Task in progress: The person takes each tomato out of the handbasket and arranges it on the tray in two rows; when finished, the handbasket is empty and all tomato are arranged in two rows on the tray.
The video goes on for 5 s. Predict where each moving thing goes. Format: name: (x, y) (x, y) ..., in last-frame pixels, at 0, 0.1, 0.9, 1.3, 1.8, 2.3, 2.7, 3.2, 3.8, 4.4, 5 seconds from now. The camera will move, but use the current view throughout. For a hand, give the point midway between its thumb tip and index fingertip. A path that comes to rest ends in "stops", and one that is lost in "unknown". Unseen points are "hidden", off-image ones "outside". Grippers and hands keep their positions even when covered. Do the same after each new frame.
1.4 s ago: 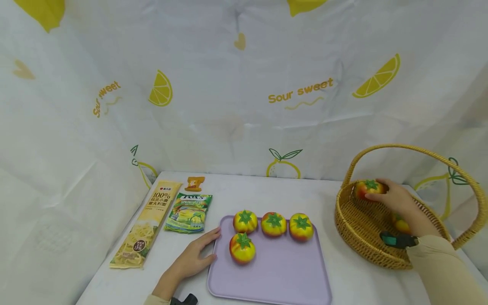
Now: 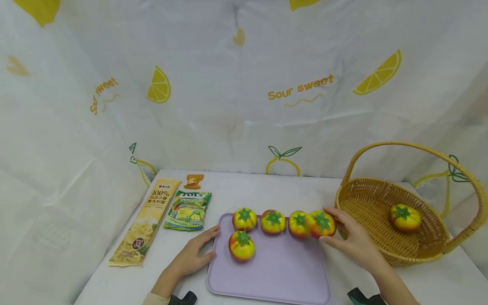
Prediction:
yellow-red tomato with green top: (320, 224) (314, 228) (274, 250) stops
right hand: (327, 225) (321, 229) (280, 250) (279, 250) (280, 249) (284, 245) (306, 234) (373, 215) (411, 209) (413, 209) (411, 212)

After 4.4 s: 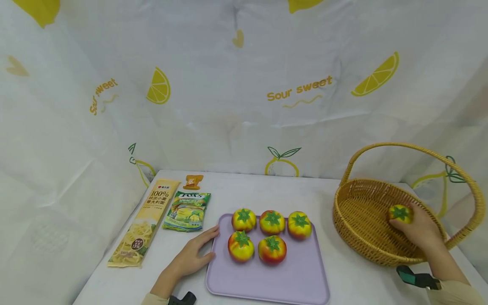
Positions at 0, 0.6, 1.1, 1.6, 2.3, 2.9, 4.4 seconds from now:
yellow-red tomato with green top: (402, 216) (397, 215) (391, 210) (377, 210) (340, 228) (312, 250) (301, 255)
right hand: (411, 209) (408, 212) (400, 207) (388, 208) (350, 229) (319, 249) (312, 256)

